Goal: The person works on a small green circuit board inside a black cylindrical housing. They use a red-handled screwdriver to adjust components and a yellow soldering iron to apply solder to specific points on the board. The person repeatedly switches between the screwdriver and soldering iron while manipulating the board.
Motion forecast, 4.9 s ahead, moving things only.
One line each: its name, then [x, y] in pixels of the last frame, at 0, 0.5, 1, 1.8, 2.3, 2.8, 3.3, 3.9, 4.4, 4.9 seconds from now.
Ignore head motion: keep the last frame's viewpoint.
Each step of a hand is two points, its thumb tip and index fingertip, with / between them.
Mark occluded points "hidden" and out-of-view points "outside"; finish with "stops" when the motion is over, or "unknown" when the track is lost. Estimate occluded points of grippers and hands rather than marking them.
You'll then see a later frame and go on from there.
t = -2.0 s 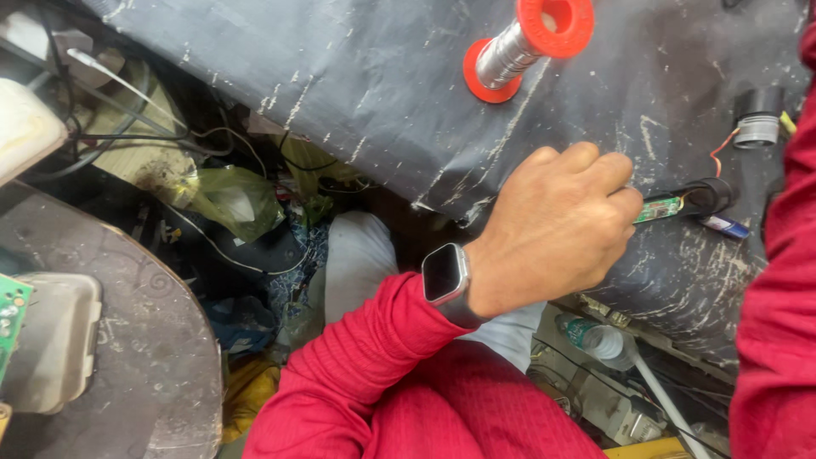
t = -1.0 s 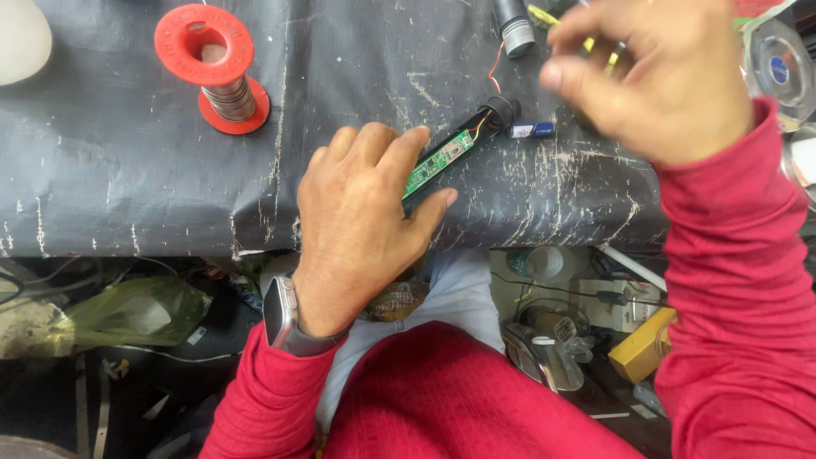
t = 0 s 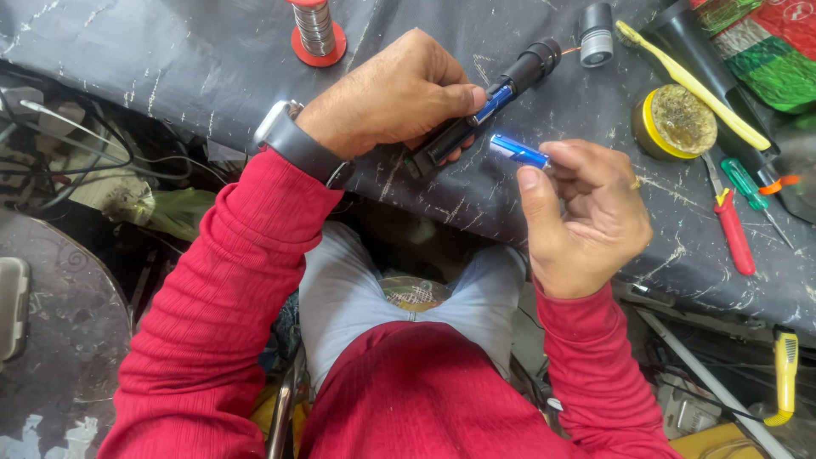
black cylindrical housing with green circuit board: [482, 112] [476, 108] [468, 99] [486, 106] [501, 107] [498, 96] stops
blue AA battery: [520, 152] [450, 135] [435, 135] hidden hidden hidden hidden hidden hidden hidden
left hand: [484, 95]/[472, 123] [474, 95]/[471, 108] [460, 86]/[451, 105] [471, 136]/[473, 47] [477, 128]/[494, 61] [473, 123]/[484, 60] [473, 129]/[484, 71] [470, 127]/[486, 85] [472, 128]/[481, 83] [471, 131]/[478, 88]
right hand: [526, 170]/[553, 159] [471, 132]/[481, 119] [432, 170]/[447, 107] [533, 154]/[550, 122] [515, 120]/[525, 114] [511, 122]/[521, 107] [508, 120]/[518, 111] [507, 123]/[515, 115] stops

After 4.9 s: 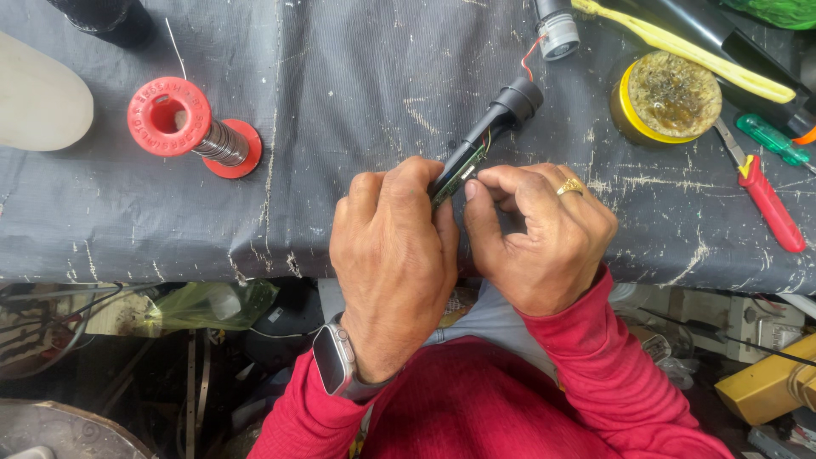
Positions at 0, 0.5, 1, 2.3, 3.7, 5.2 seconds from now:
black cylindrical housing with green circuit board: [458, 168] [457, 168] [457, 167] [460, 187] [452, 193] [410, 207]
left hand: [445, 205]/[436, 168] [444, 205]/[434, 166] [445, 205]/[436, 167] [456, 221]/[428, 149] [406, 222]/[380, 120] [409, 235]/[356, 149]
right hand: [476, 181]/[490, 175] [474, 183]/[487, 173] [470, 179]/[487, 177] [483, 179]/[498, 163] [478, 195]/[495, 190] [469, 235]/[459, 238]

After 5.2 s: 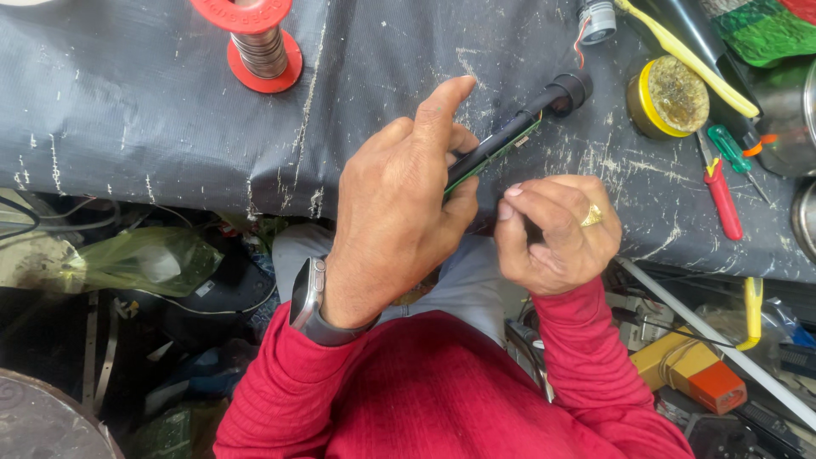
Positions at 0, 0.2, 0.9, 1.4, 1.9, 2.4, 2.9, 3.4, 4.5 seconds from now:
black cylindrical housing with green circuit board: [490, 149] [489, 149] [484, 146] [481, 145] [480, 146] [492, 146] [510, 146] [512, 148] [516, 142]
left hand: [467, 183]/[462, 76] [464, 183]/[462, 78] [458, 180]/[459, 89] [462, 182]/[460, 96] [459, 181]/[462, 93] [466, 184]/[466, 97] [466, 179]/[476, 95] stops
right hand: [510, 195]/[516, 191] [509, 192]/[513, 187] [492, 173]/[493, 164] [494, 172]/[496, 163] [504, 179]/[490, 162] [503, 184]/[540, 196] [534, 216]/[541, 192] [474, 243]/[484, 170] [465, 253]/[481, 166]

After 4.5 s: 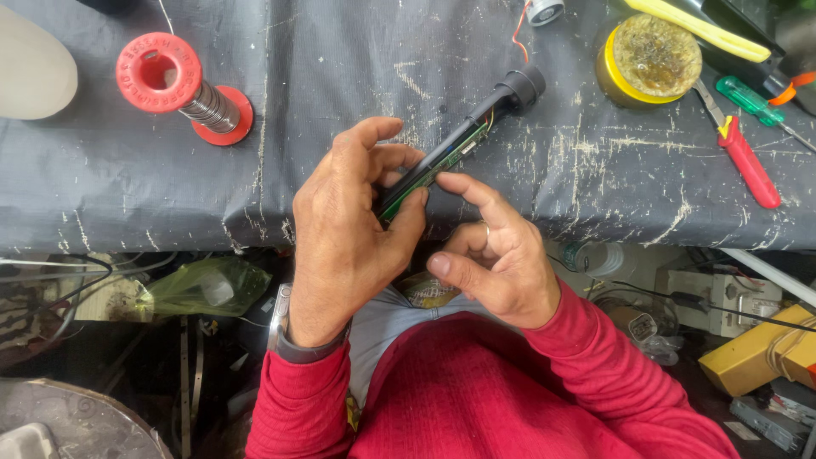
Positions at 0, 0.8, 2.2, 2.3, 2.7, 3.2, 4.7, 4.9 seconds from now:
black cylindrical housing with green circuit board: [449, 153] [433, 160] [415, 171] [415, 171] [413, 174] [412, 171] [408, 175] [404, 178]
left hand: [411, 189]/[389, 121] [406, 178]/[390, 144] [395, 201]/[394, 177] [393, 197]/[394, 175] [391, 199]/[390, 176] [389, 203]/[389, 168] [400, 196]/[396, 174] [402, 197]/[399, 173]
right hand: [437, 265]/[446, 176] [481, 189]/[475, 192] [467, 173]/[426, 177] [462, 163]/[418, 171] [460, 176]/[424, 180] [487, 150]/[498, 135] [413, 167]/[415, 161] [405, 170]/[400, 166]

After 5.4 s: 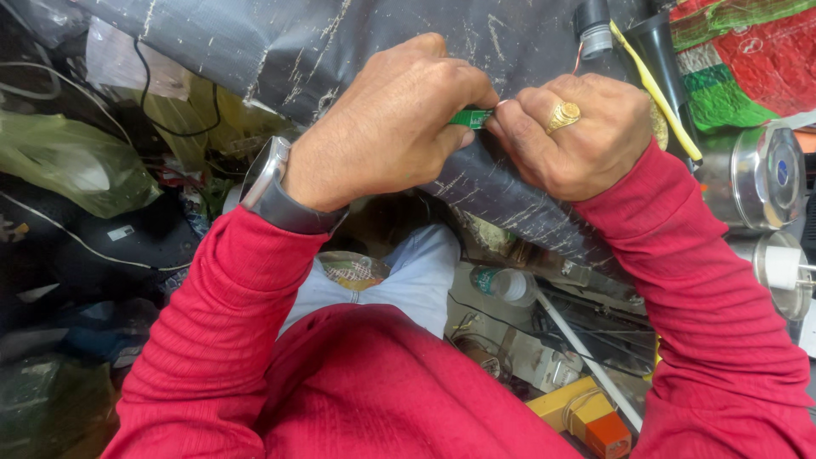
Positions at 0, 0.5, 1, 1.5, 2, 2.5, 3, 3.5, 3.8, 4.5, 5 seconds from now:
black cylindrical housing with green circuit board: [490, 119] [486, 116] [515, 113] [524, 120] [531, 124] [530, 130] [529, 125] [522, 117] [518, 119] stops
left hand: [468, 138]/[484, 108] [469, 133]/[488, 104] [470, 134]/[492, 99] [477, 141]/[500, 104] [482, 144]/[504, 104] [494, 146]/[517, 107] [486, 141]/[519, 106] [475, 145]/[507, 108] [478, 151]/[506, 107] [477, 149]/[511, 103] [477, 155]/[510, 109]
right hand: [493, 111]/[509, 103] [481, 113]/[517, 106] [629, 181]/[634, 160] [646, 215]/[642, 199] [618, 191]/[631, 206] [610, 189]/[624, 198] [525, 146]/[548, 144] [506, 152]/[531, 144] [501, 153]/[526, 146] [507, 154]/[527, 149] [511, 155]/[530, 147]

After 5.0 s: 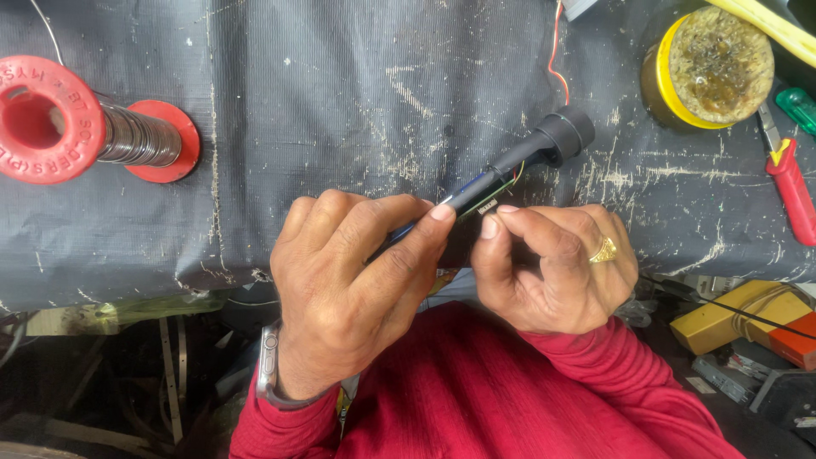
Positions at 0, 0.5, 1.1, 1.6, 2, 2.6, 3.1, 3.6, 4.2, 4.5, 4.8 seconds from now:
black cylindrical housing with green circuit board: [472, 195] [472, 196] [469, 193] [469, 194] [475, 186] [478, 206] [479, 224] [457, 236] [457, 250] [451, 252] [450, 245]
red-handled blade tool: [787, 179] [787, 179] [787, 179] [787, 179] [787, 179] [807, 178] outside outside outside outside outside
left hand: [437, 254]/[446, 205] [433, 247]/[445, 205] [434, 246]/[444, 201] [434, 250]/[446, 202] [441, 229]/[443, 197] [441, 224]/[407, 193] [454, 251]/[457, 228] [429, 259]/[420, 234] [432, 278]/[428, 245] [427, 277]/[421, 249] [432, 272]/[418, 239]
right hand: [496, 206]/[513, 201] [494, 209]/[507, 205] [494, 202]/[509, 202] [490, 204]/[509, 202] [495, 205]/[524, 195] [591, 304]/[619, 296] outside outside outside outside outside

